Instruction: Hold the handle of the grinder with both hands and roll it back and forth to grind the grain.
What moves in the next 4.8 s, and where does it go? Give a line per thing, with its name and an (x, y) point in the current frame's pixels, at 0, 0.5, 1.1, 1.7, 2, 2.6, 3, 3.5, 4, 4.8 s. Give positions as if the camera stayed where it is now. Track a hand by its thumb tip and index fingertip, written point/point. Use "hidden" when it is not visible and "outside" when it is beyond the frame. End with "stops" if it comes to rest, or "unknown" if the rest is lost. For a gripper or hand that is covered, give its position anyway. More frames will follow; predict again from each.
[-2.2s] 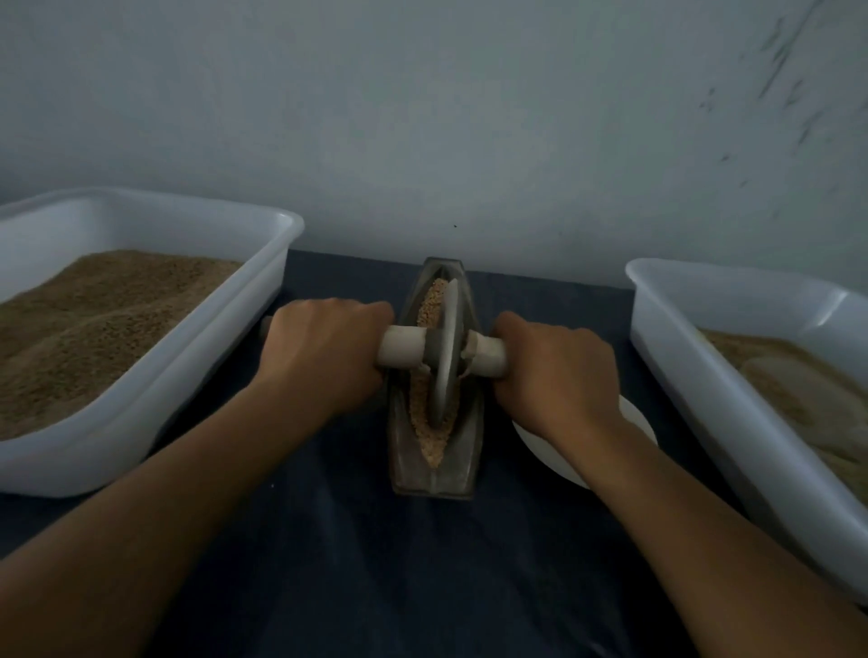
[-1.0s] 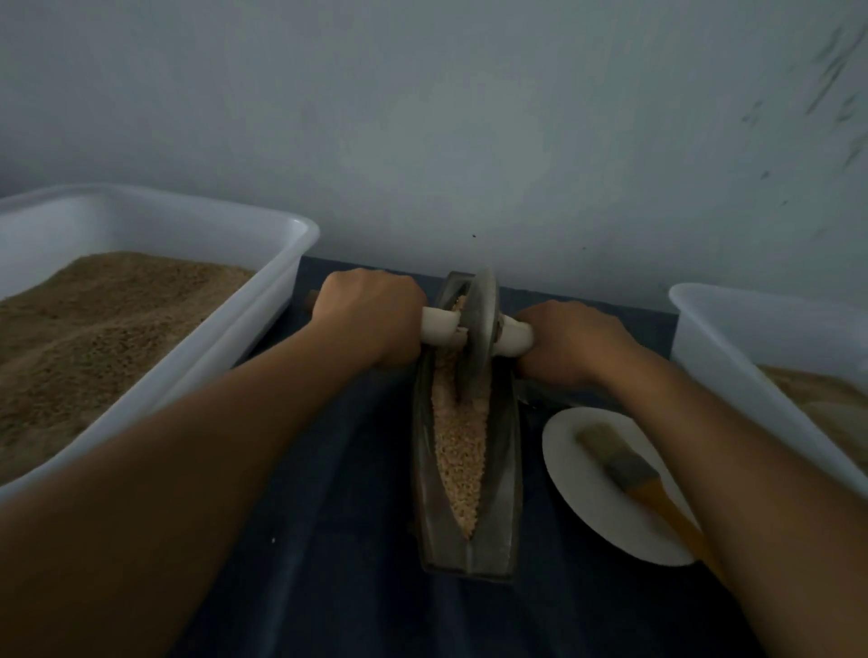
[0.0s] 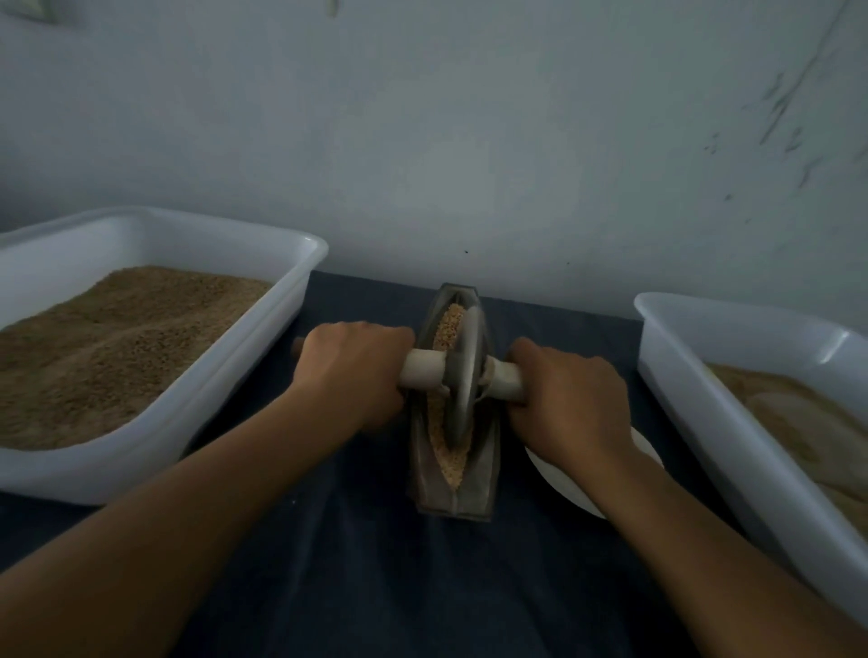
metal grinding wheel with axle handle: (467, 374) (467, 371) (466, 333) (468, 343) (466, 369) (465, 367) (469, 336) (468, 342) (468, 373) (463, 352)
left hand: (405, 385)/(404, 358) (400, 376)/(401, 355) (406, 340)/(404, 323) (403, 351)/(405, 330) (401, 374)/(400, 353) (399, 376)/(399, 354) (408, 341)/(408, 326) (405, 348)/(406, 329) (404, 379)/(405, 353) (403, 359)/(403, 342)
right hand: (509, 392)/(519, 381) (508, 388)/(515, 373) (493, 354)/(500, 343) (495, 363)/(505, 353) (503, 384)/(510, 369) (499, 378)/(500, 356) (498, 360)/(495, 339) (497, 361)/(498, 344) (512, 393)/(518, 378) (503, 371)/(504, 354)

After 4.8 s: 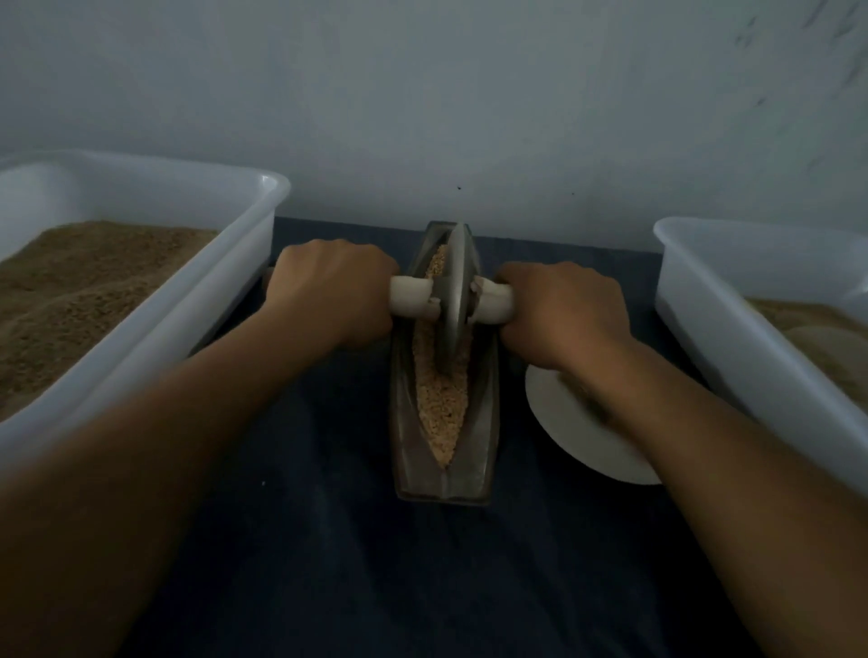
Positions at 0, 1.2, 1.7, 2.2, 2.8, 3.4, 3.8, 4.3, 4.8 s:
metal grinding wheel with axle handle: (454, 298) (461, 334) (459, 314) (458, 281) (458, 317) (459, 337) (455, 296) (456, 283) (457, 316)
left hand: (386, 311)/(384, 291) (378, 341)/(374, 318) (384, 325)/(376, 304) (390, 289)/(388, 271) (387, 330)/(383, 303) (380, 339)/(376, 321) (389, 305)/(386, 283) (390, 292)/(387, 274) (389, 326)/(380, 297)
right hand: (501, 318)/(502, 299) (504, 357)/(509, 327) (505, 334)/(507, 308) (493, 310)/(494, 300) (501, 337)/(507, 321) (507, 351)/(522, 335) (500, 327)/(498, 306) (492, 329)/(506, 320) (503, 334)/(504, 311)

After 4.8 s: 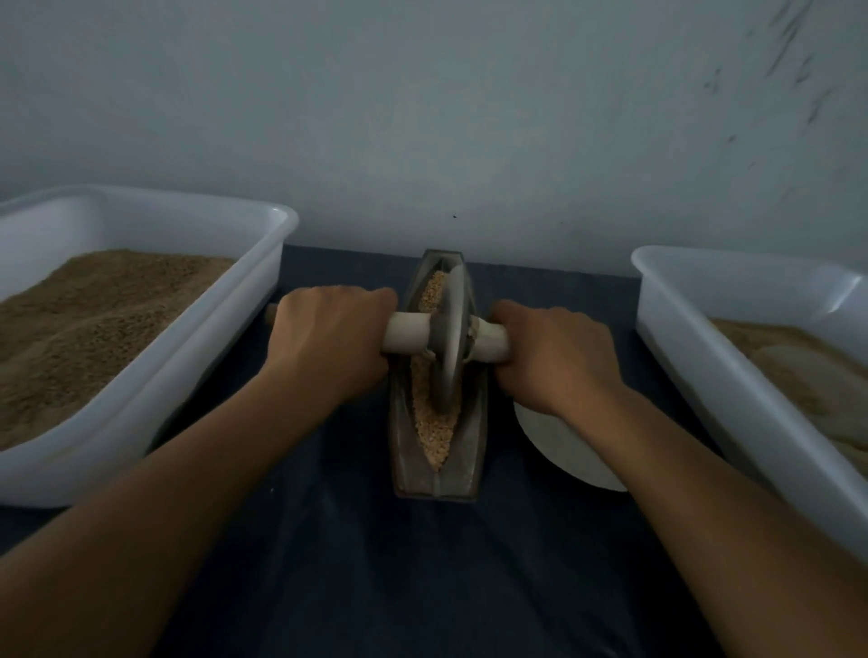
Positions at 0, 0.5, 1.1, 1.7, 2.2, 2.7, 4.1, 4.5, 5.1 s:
metal grinding wheel with axle handle: (450, 336) (448, 356) (450, 308) (447, 322) (454, 359) (451, 326) (441, 352) (455, 335) (452, 300)
left hand: (388, 346)/(381, 320) (379, 359)/(368, 338) (387, 318)/(388, 302) (387, 335)/(383, 313) (380, 363)/(375, 344) (387, 338)/(383, 315) (376, 369)/(368, 351) (383, 350)/(379, 325) (393, 311)/(387, 296)
right hand: (493, 353)/(494, 332) (502, 372)/(508, 353) (489, 336)/(489, 325) (495, 342)/(494, 332) (491, 370)/(497, 350) (496, 350)/(492, 337) (496, 359)/(500, 341) (494, 352)/(491, 331) (489, 348)/(498, 337)

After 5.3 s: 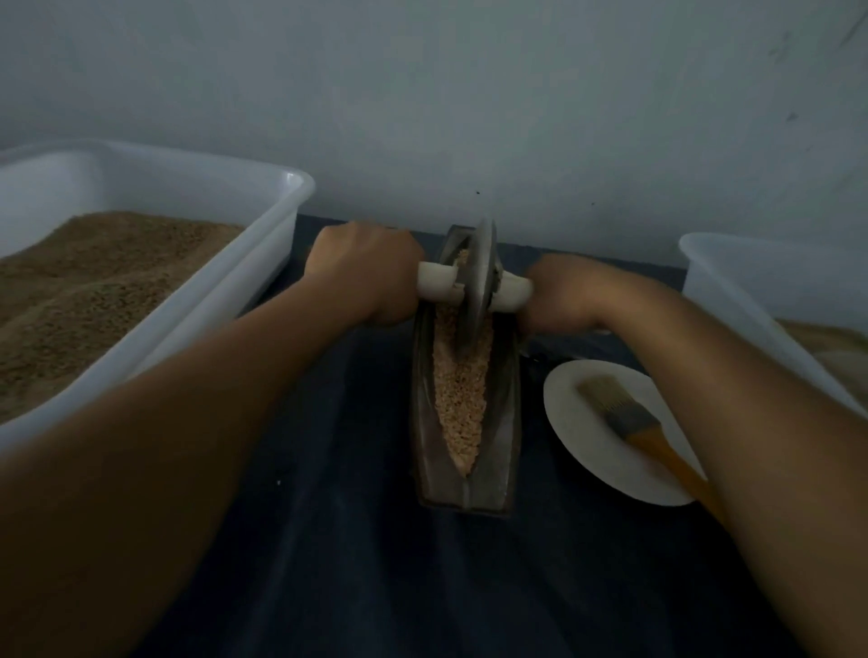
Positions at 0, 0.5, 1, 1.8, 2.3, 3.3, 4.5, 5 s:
metal grinding wheel with axle handle: (479, 286) (478, 321) (473, 340) (480, 288) (476, 277) (483, 286) (474, 311) (481, 276)
left hand: (413, 294)/(409, 277) (408, 329)/(404, 303) (398, 344)/(390, 325) (413, 300)/(404, 283) (408, 318)/(385, 299) (410, 306)/(399, 278) (397, 318)/(397, 301) (404, 313)/(392, 286)
right hand: (512, 337)/(529, 325) (523, 340)/(528, 322) (527, 358)/(545, 339) (510, 320)/(516, 303) (523, 288)/(536, 278) (517, 309)/(530, 301) (526, 329)/(537, 312) (514, 308)/(536, 305)

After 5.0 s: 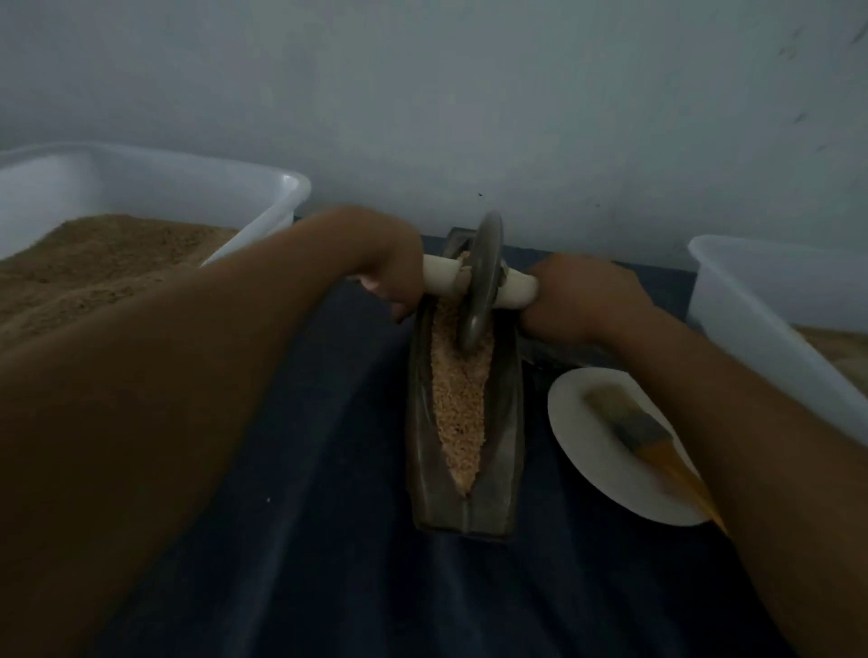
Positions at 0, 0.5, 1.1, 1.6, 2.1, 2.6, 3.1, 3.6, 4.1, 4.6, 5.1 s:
metal grinding wheel with axle handle: (483, 281) (477, 289) (476, 345) (477, 323) (475, 284) (481, 294) (479, 335) (478, 320) (479, 287) (482, 298) (477, 337)
left hand: (403, 319)/(391, 291) (408, 313)/(401, 285) (388, 340)/(383, 332) (400, 325)/(390, 312) (396, 318)/(387, 298) (405, 301)/(399, 281) (385, 326)/(384, 321) (401, 321)/(391, 309) (401, 315)/(390, 292) (404, 295)/(397, 279) (386, 323)/(384, 320)
right hand: (517, 313)/(540, 310) (514, 310)/(530, 307) (538, 363)/(558, 348) (534, 341)/(549, 334) (514, 324)/(532, 305) (521, 328)/(535, 325) (544, 346)/(552, 349) (540, 340)/(550, 333) (514, 318)/(536, 308) (524, 319)/(535, 308) (546, 344)/(552, 338)

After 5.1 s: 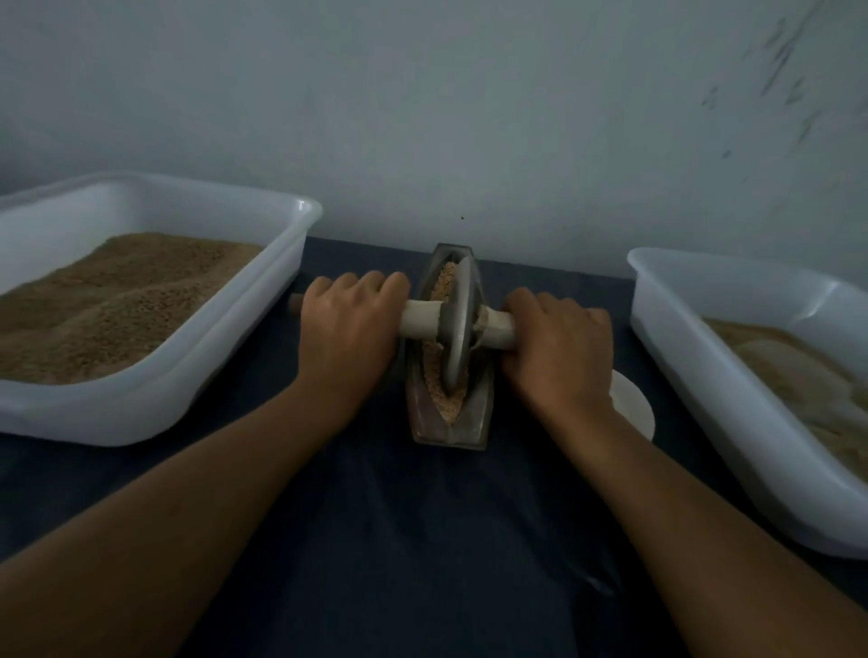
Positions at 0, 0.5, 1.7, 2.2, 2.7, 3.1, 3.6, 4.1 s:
metal grinding wheel with axle handle: (458, 323) (461, 317) (462, 311) (461, 329) (459, 315) (463, 292) (464, 297) (463, 326)
left hand: (388, 313)/(387, 310) (396, 311)/(388, 306) (395, 305)/(391, 295) (381, 319)/(386, 313) (395, 313)/(389, 303) (404, 298)/(398, 282) (402, 296)/(398, 282) (395, 318)/(391, 310)
right hand: (513, 329)/(517, 323) (509, 330)/(518, 328) (501, 325)/(507, 317) (504, 348)/(513, 327) (504, 333)/(512, 324) (491, 327)/(503, 320) (490, 321)/(499, 311) (513, 343)/(520, 338)

